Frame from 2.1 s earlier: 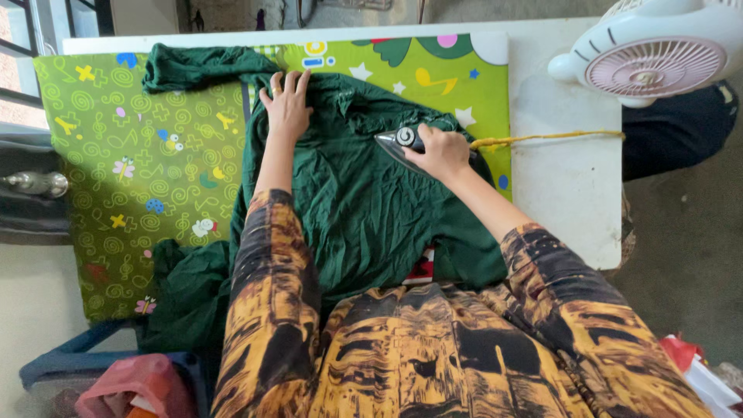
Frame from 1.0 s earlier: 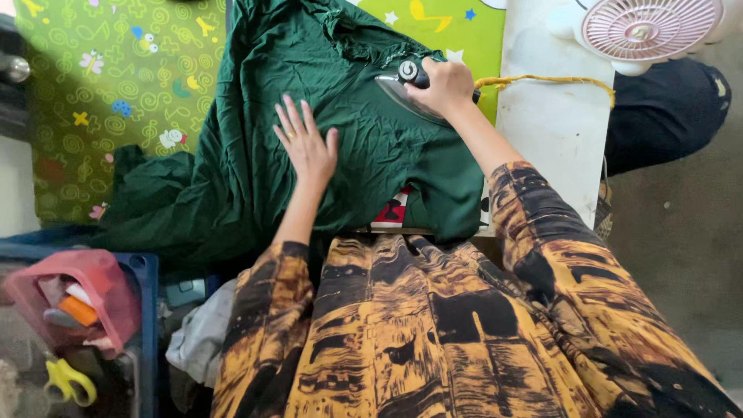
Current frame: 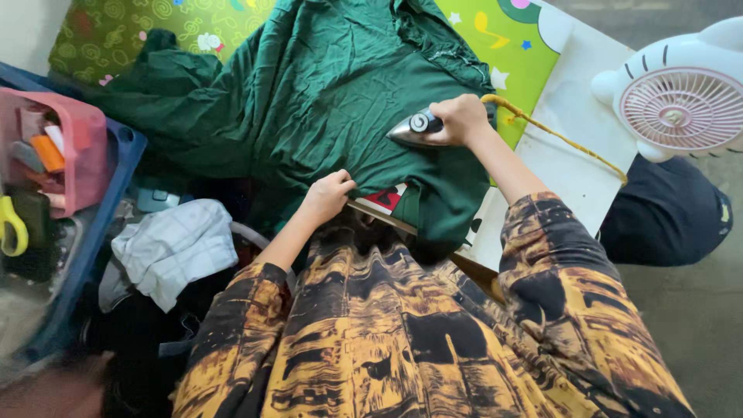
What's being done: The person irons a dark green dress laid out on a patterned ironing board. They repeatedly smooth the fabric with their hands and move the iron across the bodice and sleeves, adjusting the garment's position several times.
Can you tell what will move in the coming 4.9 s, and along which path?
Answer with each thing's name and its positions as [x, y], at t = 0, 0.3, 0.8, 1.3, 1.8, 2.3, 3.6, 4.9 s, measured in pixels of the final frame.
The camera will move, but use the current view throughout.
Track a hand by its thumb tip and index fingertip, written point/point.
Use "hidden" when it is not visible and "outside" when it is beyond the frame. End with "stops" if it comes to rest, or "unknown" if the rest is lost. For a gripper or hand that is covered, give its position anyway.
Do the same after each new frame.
clothes iron with yellow cord: [432, 128] [414, 97] [392, 110] [397, 86] [401, 88] [441, 75] [414, 184] [416, 156]
dark green dress: [325, 116] [323, 109] [333, 98] [333, 98] [333, 98] [333, 98] [338, 131] [341, 121]
left hand: [345, 197]/[352, 188] [351, 203]/[353, 194] [335, 143]/[311, 99] [338, 159]/[310, 98] [338, 166]/[309, 97] [336, 166]/[307, 99] [337, 196]/[337, 196] [373, 190]/[359, 168]
right hand: [421, 136]/[441, 119] [398, 86]/[423, 82] [376, 107]/[401, 96] [380, 73]/[404, 68] [380, 85]/[407, 77] [430, 58]/[453, 57] [405, 190]/[418, 173] [400, 153]/[425, 141]

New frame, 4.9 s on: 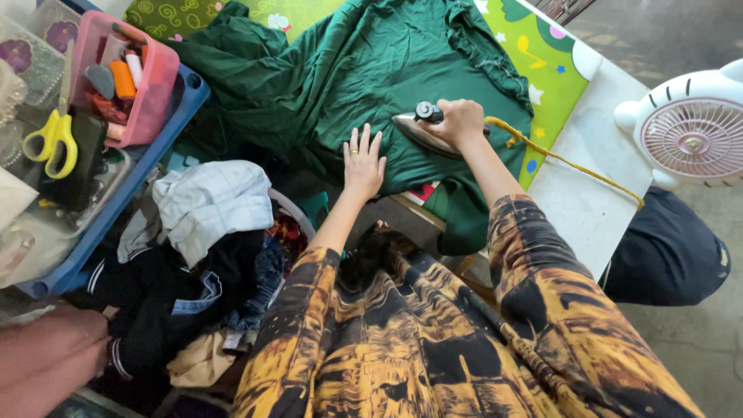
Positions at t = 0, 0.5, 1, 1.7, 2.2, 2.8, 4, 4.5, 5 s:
clothes iron with yellow cord: [434, 130] [414, 119] [398, 116] [388, 124] [422, 110] [426, 117] [472, 33] [474, 1] outside
dark green dress: [366, 102] [366, 102] [366, 102] [362, 75] [372, 86] [376, 84] [379, 61] [378, 55] [386, 54]
left hand: [385, 157]/[377, 131] [375, 155]/[367, 102] [363, 145]/[360, 115] [341, 155]/[337, 138] [344, 170]/[338, 162] [365, 146]/[361, 134] outside outside outside
right hand: [419, 124]/[445, 118] [404, 95]/[428, 100] [390, 91]/[410, 96] [380, 100]/[399, 104] [415, 83]/[436, 88] [418, 97]/[440, 99] [469, 3]/[490, 15] outside outside

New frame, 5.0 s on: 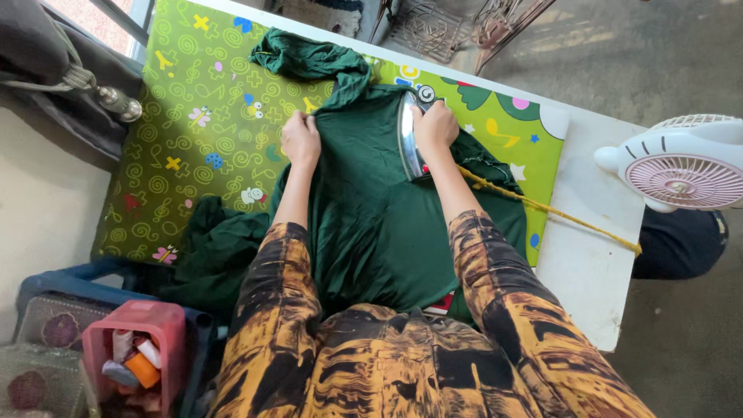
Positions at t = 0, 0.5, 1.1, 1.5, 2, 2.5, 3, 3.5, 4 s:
clothes iron with yellow cord: [418, 132] [425, 148] [425, 161] [429, 165] [430, 178] [424, 161] [422, 140] [424, 125] [423, 123]
dark green dress: [360, 215] [368, 208] [368, 201] [370, 201] [373, 210] [373, 204] [371, 206] [368, 196] [365, 188]
left hand: [313, 114]/[306, 118] [365, 92]/[371, 75] [390, 102]/[403, 81] [435, 90]/[412, 80] [434, 82]/[427, 80] [414, 76]/[416, 69] [397, 77]/[384, 66] [355, 48]/[352, 35] [365, 63]/[362, 40]
right hand: [412, 109]/[433, 113] [423, 125]/[444, 135] [420, 146]/[441, 155] [425, 148]/[445, 158] [426, 163]/[447, 173] [418, 142]/[438, 149] [421, 116]/[441, 128] [426, 100]/[445, 111] [422, 102]/[443, 110]

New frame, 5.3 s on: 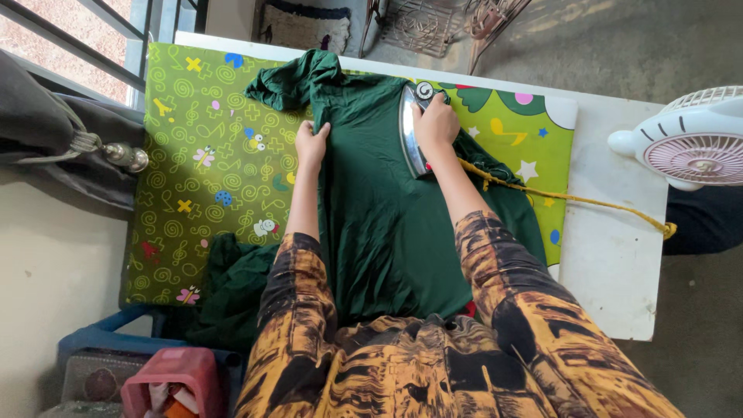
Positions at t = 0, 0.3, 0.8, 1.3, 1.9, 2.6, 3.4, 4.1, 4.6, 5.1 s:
clothes iron with yellow cord: [419, 129] [405, 157] [404, 165] [394, 170] [395, 173] [380, 171] [363, 169] [409, 202] [466, 220] [457, 257]
dark green dress: [371, 221] [368, 223] [379, 231] [378, 249] [381, 249] [387, 237] [387, 236] [378, 242] [384, 259] [387, 261]
left hand: [329, 121]/[319, 127] [322, 132]/[309, 130] [332, 172]/[317, 173] [315, 218]/[313, 213] [241, 200]/[246, 201] [316, 178]/[300, 175] [312, 215]/[297, 214] [302, 199]/[277, 199] [319, 222]/[295, 213] [379, 265]/[335, 241]
right hand: [412, 107]/[436, 107] [391, 145]/[413, 136] [387, 160]/[407, 149] [379, 161]/[398, 148] [376, 163]/[396, 150] [361, 168]/[379, 153] [345, 164]/[363, 150] [396, 206]/[410, 185] [454, 212]/[475, 202] [455, 266]/[458, 246]

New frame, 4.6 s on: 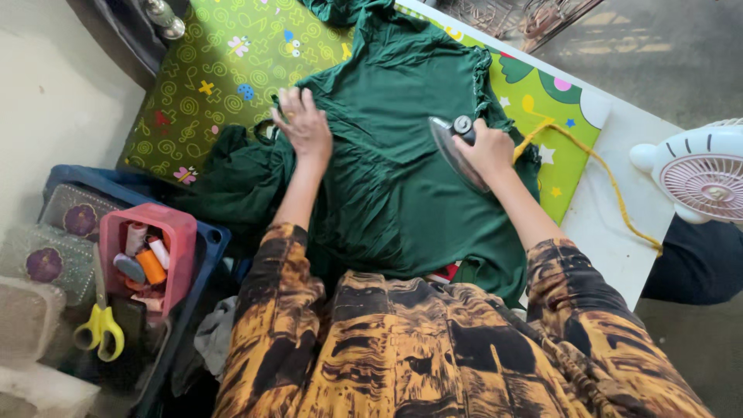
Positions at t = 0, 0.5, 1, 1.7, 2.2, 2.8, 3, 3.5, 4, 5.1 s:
clothes iron with yellow cord: [463, 151] [445, 181] [408, 155] [375, 121] [371, 99] [359, 95] [360, 89] [353, 89] [376, 86] [415, 71]
dark green dress: [374, 168] [376, 172] [376, 172] [376, 172] [380, 167] [378, 159] [379, 159] [377, 158] [379, 160] [386, 154]
left hand: [323, 114]/[304, 91] [367, 179]/[333, 137] [370, 188]/[321, 139] [345, 136]/[329, 124] [308, 83]/[307, 83] [302, 84]/[293, 85] [298, 89]/[298, 93] [295, 87]/[293, 89] [296, 89]/[295, 91] [328, 53]/[322, 50]
right hand: [454, 139]/[476, 135] [440, 190]/[449, 171] [391, 149]/[413, 138] [358, 111]/[380, 103] [353, 84]/[376, 78] [341, 82]/[365, 73] [341, 80]/[363, 69] [336, 83]/[357, 74] [361, 71]/[383, 66] [402, 74]/[419, 53]

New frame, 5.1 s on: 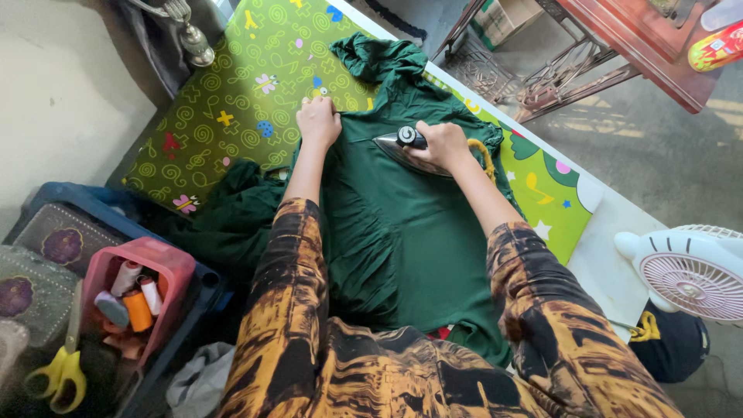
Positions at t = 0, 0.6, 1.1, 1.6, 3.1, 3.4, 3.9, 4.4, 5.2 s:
clothes iron with yellow cord: [418, 150] [406, 146] [394, 155] [403, 150] [429, 232] [488, 246] [452, 265] [435, 253] [595, 344]
left hand: [337, 115]/[332, 112] [350, 137]/[346, 119] [350, 204]/[324, 151] [378, 246]/[346, 198] [365, 252]/[358, 234] [373, 252]/[361, 232] [383, 251]/[373, 218] [371, 245]/[362, 218] [381, 248]/[371, 221]
right hand: [405, 151]/[424, 135] [394, 147]/[415, 132] [384, 158]/[398, 141] [388, 146]/[410, 136] [417, 227]/[439, 219] [482, 227]/[502, 236] [441, 261]/[461, 260] [420, 250]/[440, 247] [599, 330]/[607, 347]

